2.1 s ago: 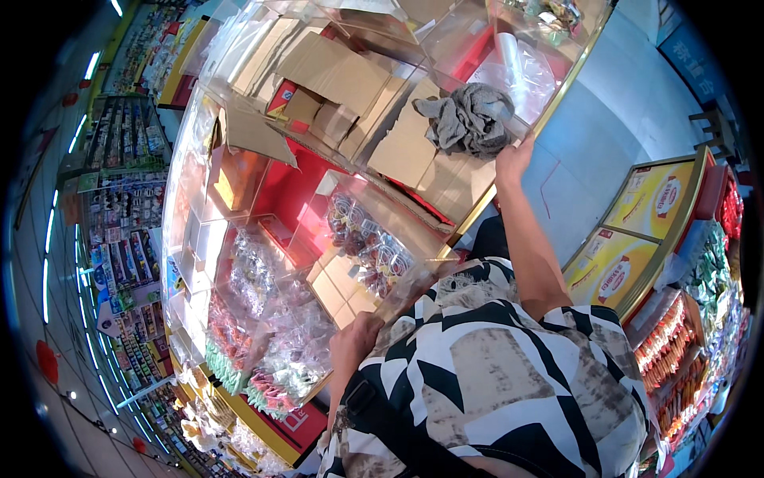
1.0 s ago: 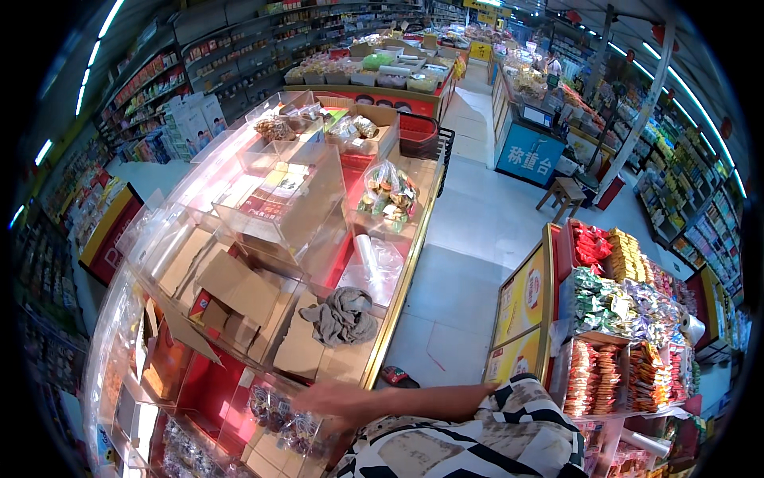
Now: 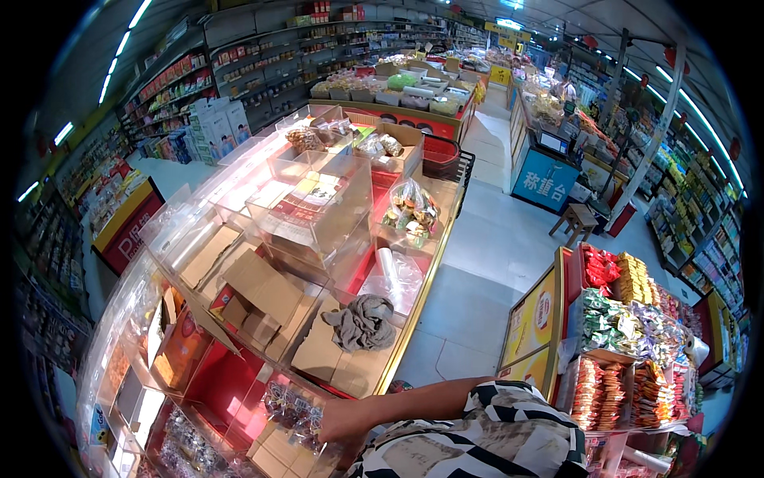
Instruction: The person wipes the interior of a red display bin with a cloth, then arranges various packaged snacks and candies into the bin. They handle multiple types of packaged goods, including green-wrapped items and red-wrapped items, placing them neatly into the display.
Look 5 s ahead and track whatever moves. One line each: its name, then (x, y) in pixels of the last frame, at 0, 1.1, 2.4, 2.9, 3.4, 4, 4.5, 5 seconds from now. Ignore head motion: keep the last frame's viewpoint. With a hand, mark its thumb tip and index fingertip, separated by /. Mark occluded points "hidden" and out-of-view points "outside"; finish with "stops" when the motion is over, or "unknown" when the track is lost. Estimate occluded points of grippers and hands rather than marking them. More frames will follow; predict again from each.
clear bin with dark wrapped snacks: (290, 428) (292, 421) (296, 442) (304, 443) (289, 445) (284, 429) stops
left hand: outside outside outside outside/(338, 477) (263, 418)/(249, 411) (293, 421)/(270, 406) (292, 422)/(276, 409) (291, 419)/(277, 407)
right hand: (347, 454)/(338, 434) (339, 433)/(335, 427) (361, 437)/(357, 432) (371, 440)/(360, 436) (289, 408)/(265, 391) (293, 418)/(279, 403) stops

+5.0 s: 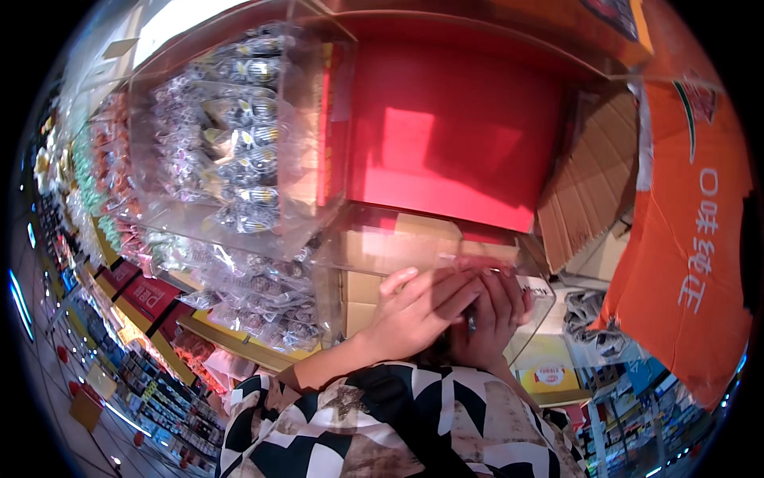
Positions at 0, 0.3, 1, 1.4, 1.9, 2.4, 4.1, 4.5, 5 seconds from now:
clear bin with dark wrapped snacks: (430, 308) (416, 293) (408, 299) (421, 330) (434, 310) (446, 325) (428, 324) (424, 334) (418, 313)
left hand: (455, 315)/(470, 287) (454, 307)/(474, 278) (458, 280)/(476, 251) (406, 247)/(419, 206) (390, 208)/(402, 193) (390, 236)/(384, 189) (385, 318)/(382, 308) (388, 312)/(379, 306) (389, 304)/(383, 298)
right hand: (460, 312)/(482, 280) (459, 302)/(482, 272) (466, 278)/(484, 251) (475, 255)/(489, 234) (471, 225)/(483, 221) (461, 260)/(487, 223) (445, 340)/(462, 334) (467, 319)/(485, 302) (481, 271)/(489, 246)

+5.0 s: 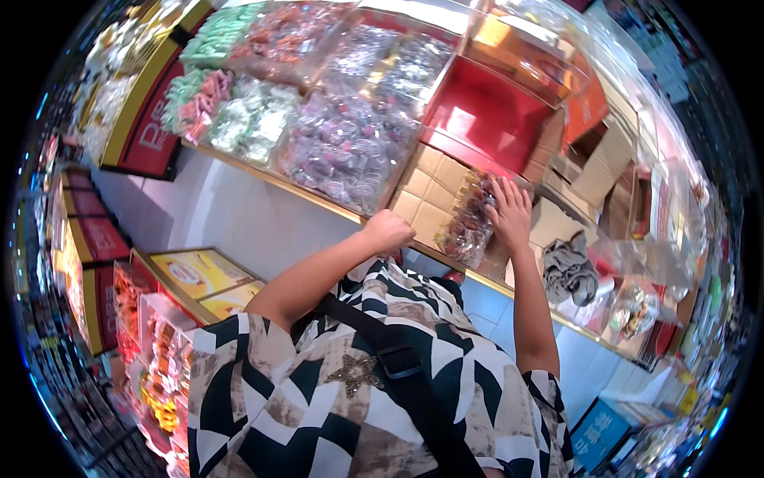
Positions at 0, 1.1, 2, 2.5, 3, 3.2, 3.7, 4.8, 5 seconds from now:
clear bin with printed cardboard liner: (651, 209) (651, 209) (651, 209) (651, 209) (651, 209) (664, 223) (660, 238) (647, 239) (637, 235)
left hand: (405, 243)/(401, 238) (432, 256)/(418, 236) (416, 251)/(409, 236) (415, 251)/(411, 236) (406, 247)/(402, 229) (407, 248)/(407, 226) (558, 253)/(577, 228) (631, 202)/(626, 166) (609, 260)/(596, 238)
right hand: (488, 207)/(497, 181) (477, 138)/(487, 113) (468, 166)/(478, 147) (551, 234)/(561, 222) (671, 258)/(687, 258) (664, 252)/(670, 254) (652, 250)/(657, 253) (690, 251)/(696, 250) (675, 255)/(679, 252)

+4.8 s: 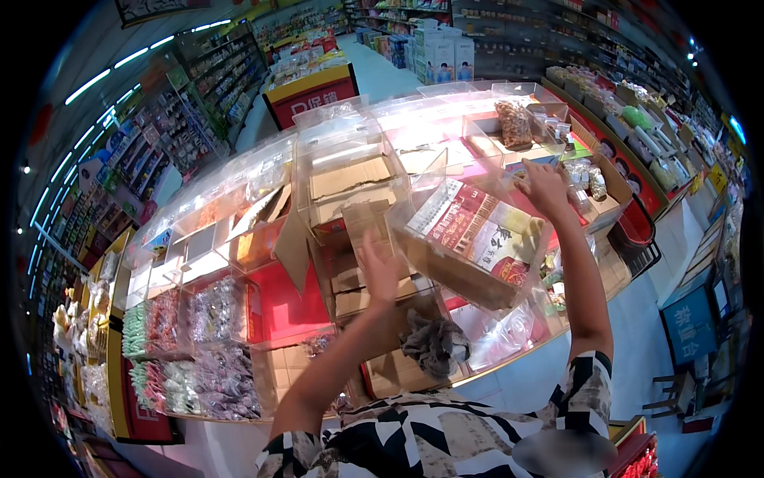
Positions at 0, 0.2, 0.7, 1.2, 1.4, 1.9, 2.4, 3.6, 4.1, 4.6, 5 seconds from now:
clear bin with printed cardboard liner: (474, 237) (470, 242) (459, 252) (455, 252) (454, 248) (422, 301) (272, 364) (287, 273) (282, 274) stops
left hand: (403, 251)/(371, 232) (442, 306)/(431, 296) (379, 306)/(399, 300) (403, 312)/(416, 302) (405, 302)/(422, 294) (348, 348)/(359, 333) (215, 404)/(221, 389) (219, 300)/(233, 290) (207, 300)/(230, 282) (207, 298)/(227, 281) (212, 304)/(224, 289)
right hand: (520, 181)/(526, 169) (520, 202)/(524, 191) (528, 225)/(527, 206) (540, 201)/(542, 192) (525, 209)/(521, 202) (531, 292)/(521, 275) (342, 367)/(342, 351) (336, 267)/(340, 257) (327, 264)/(332, 250) (322, 266)/(324, 256) (332, 261)/(334, 249)

